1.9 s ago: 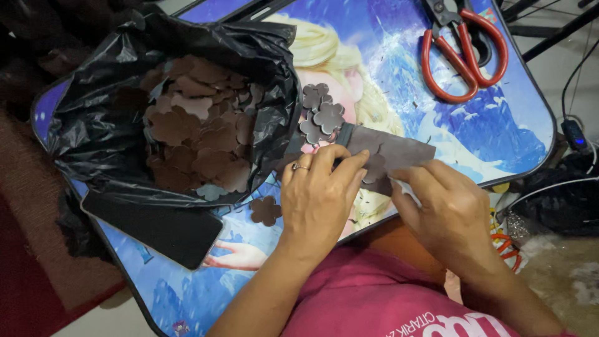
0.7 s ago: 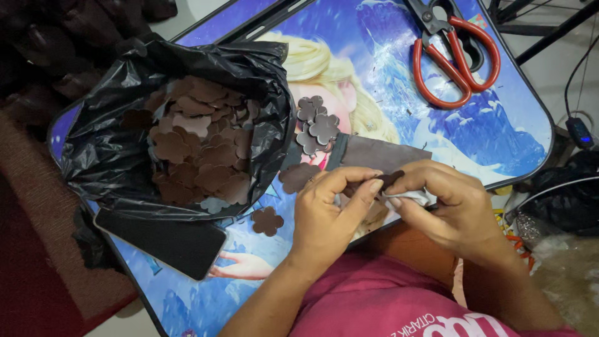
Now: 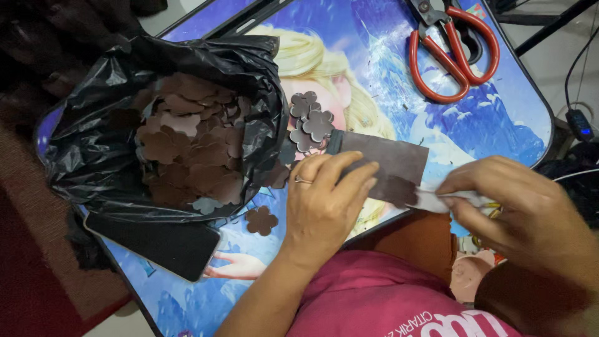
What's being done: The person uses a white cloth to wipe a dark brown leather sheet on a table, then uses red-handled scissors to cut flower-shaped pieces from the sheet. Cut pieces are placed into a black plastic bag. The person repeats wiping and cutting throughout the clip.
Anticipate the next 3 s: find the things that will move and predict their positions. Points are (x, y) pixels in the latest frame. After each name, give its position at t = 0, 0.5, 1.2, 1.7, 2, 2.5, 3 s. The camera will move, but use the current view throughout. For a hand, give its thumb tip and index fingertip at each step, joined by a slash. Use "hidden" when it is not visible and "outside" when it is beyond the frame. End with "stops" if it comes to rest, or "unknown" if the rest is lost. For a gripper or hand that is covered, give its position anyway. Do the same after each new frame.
white cloth: (440, 200) (415, 176) (414, 194) (408, 184) (411, 178) (445, 158) (399, 194)
left hand: (371, 181)/(373, 162) (394, 202)/(387, 174) (390, 207)/(393, 196) (386, 215)/(385, 210) (384, 215)/(387, 205) (391, 212)/(390, 208) (385, 216)/(390, 204)
right hand: (449, 202)/(447, 189) (419, 172)/(415, 164) (410, 194)/(408, 178) (400, 192)/(403, 179) (410, 184)/(409, 169) (434, 167)/(436, 156) (405, 191)/(403, 176)

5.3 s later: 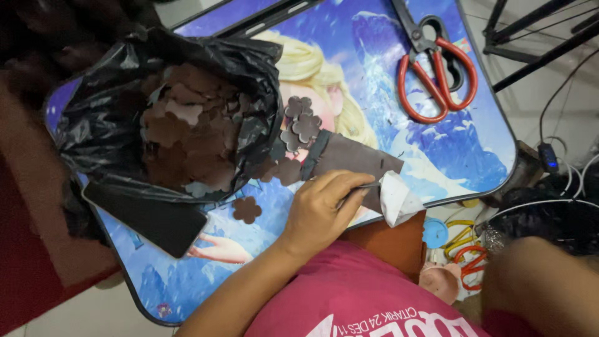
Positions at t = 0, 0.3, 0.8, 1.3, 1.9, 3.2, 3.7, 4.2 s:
red-handled scissors: (425, 53) (425, 53) (425, 73) (421, 239) (392, 243) (393, 238) (393, 237) (425, 183)
brown leather flower piece: (369, 185) (341, 164) (338, 165) (353, 176) (366, 199) (359, 199) (352, 200) (346, 159)
left hand: (362, 192)/(366, 178) (346, 175)/(345, 148) (333, 169)/(335, 143) (356, 183)/(357, 153) (366, 202)/(351, 152) (360, 203)/(349, 146) (354, 202)/(346, 145) (337, 168)/(336, 129)

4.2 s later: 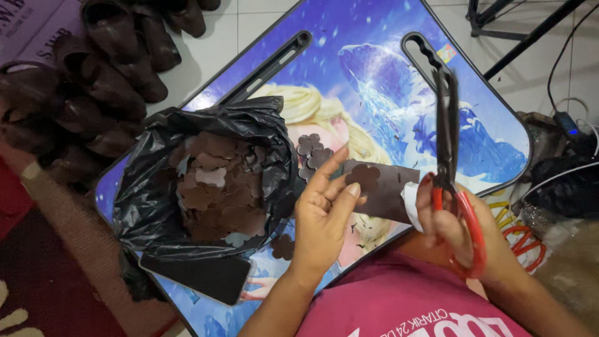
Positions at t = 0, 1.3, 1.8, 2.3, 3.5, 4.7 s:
white cloth: (412, 203) (412, 203) (412, 203) (412, 203) (412, 203) (597, 196)
red-handled scissors: (446, 183) (433, 136) (413, 117) (407, 117) stops
brown leather flower piece: (283, 247) (283, 247) (283, 247) (283, 247) (283, 247) (262, 246)
left hand: (357, 189)/(347, 152) (356, 188)/(346, 164) (347, 183)/(339, 166) (347, 193)/(346, 182) (193, 212)/(194, 208) (260, 253)/(253, 246)
right hand: (432, 215)/(425, 208) (391, 170)/(407, 156) (413, 139)/(434, 110) (404, 152)/(413, 133) (446, 174)/(451, 167) outside

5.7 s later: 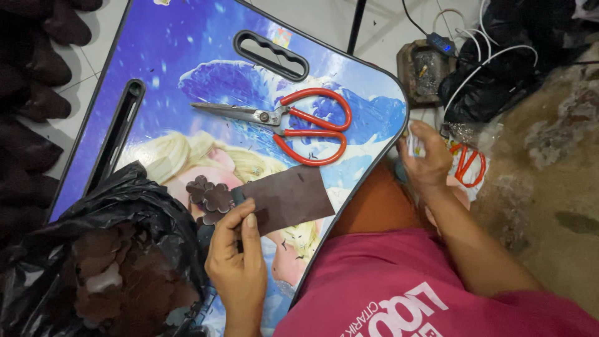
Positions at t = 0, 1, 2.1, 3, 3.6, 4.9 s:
white cloth: (415, 143) (430, 129) (261, 201) (289, 195) (290, 187) (267, 209)
brown leather flower piece: (256, 218) (272, 205) hidden (298, 202) (296, 197) hidden
left hand: (248, 219)/(246, 208) (276, 213)/(257, 199) (306, 227)/(291, 215) (314, 226)/(291, 207) (314, 225)/(290, 206) (309, 229)/(292, 207)
right hand: (403, 135)/(419, 125) (420, 122)/(427, 113) (291, 198)/(273, 189) (310, 195)/(297, 187) (303, 186)/(294, 179) (296, 200)/(281, 193)

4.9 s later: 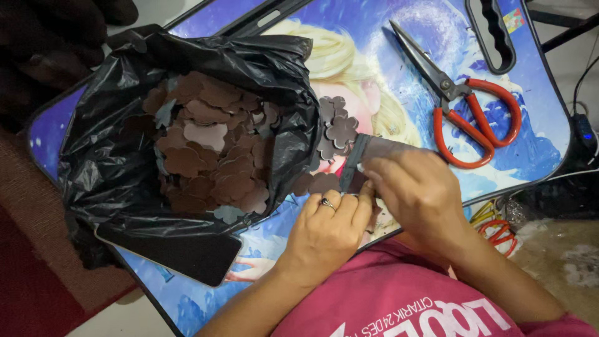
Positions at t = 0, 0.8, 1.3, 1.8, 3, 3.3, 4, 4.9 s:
white cloth: (362, 169) (395, 196) (401, 184) (385, 184) (392, 173) (415, 166) (420, 173) (423, 178)
brown leather flower piece: hidden (380, 168) (382, 174) (380, 172) (380, 164) (318, 158) (241, 153) (241, 153)
left hand: (368, 211)/(367, 181) (366, 191)/(360, 158) (357, 191)/(365, 163) (360, 185)/(364, 163) (367, 179)/(365, 167) (303, 181)/(293, 172) (328, 202)/(321, 182) (321, 201)/(312, 194)
right hand: (376, 178)/(373, 163) (389, 201)/(389, 188) (398, 187)/(399, 173) (395, 199)/(389, 184) (396, 188)/(395, 175) (410, 167)/(413, 157) (412, 168)/(418, 162) (413, 172)/(421, 164)

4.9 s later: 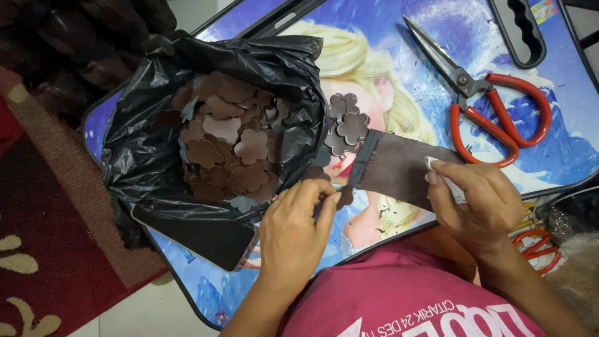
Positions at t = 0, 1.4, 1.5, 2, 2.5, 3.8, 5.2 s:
white cloth: (444, 178) (429, 177) (432, 175) (389, 157) (395, 154) (413, 167) (414, 180)
brown leather flower piece: (353, 128) (388, 161) (400, 170) (382, 168) hidden (395, 169) (400, 171)
left hand: (335, 197)/(327, 189) (384, 164)/(376, 142) (394, 172)/(387, 140) (385, 206)/(388, 180) (401, 210)/(394, 177) (397, 210)/(393, 174) (389, 206)/(385, 178)
right hand: (433, 171)/(440, 163) (424, 171)/(430, 165) (424, 170)/(430, 163) (396, 171)/(395, 159) (406, 169)/(402, 153) (412, 172)/(416, 163) (414, 198)/(410, 183)

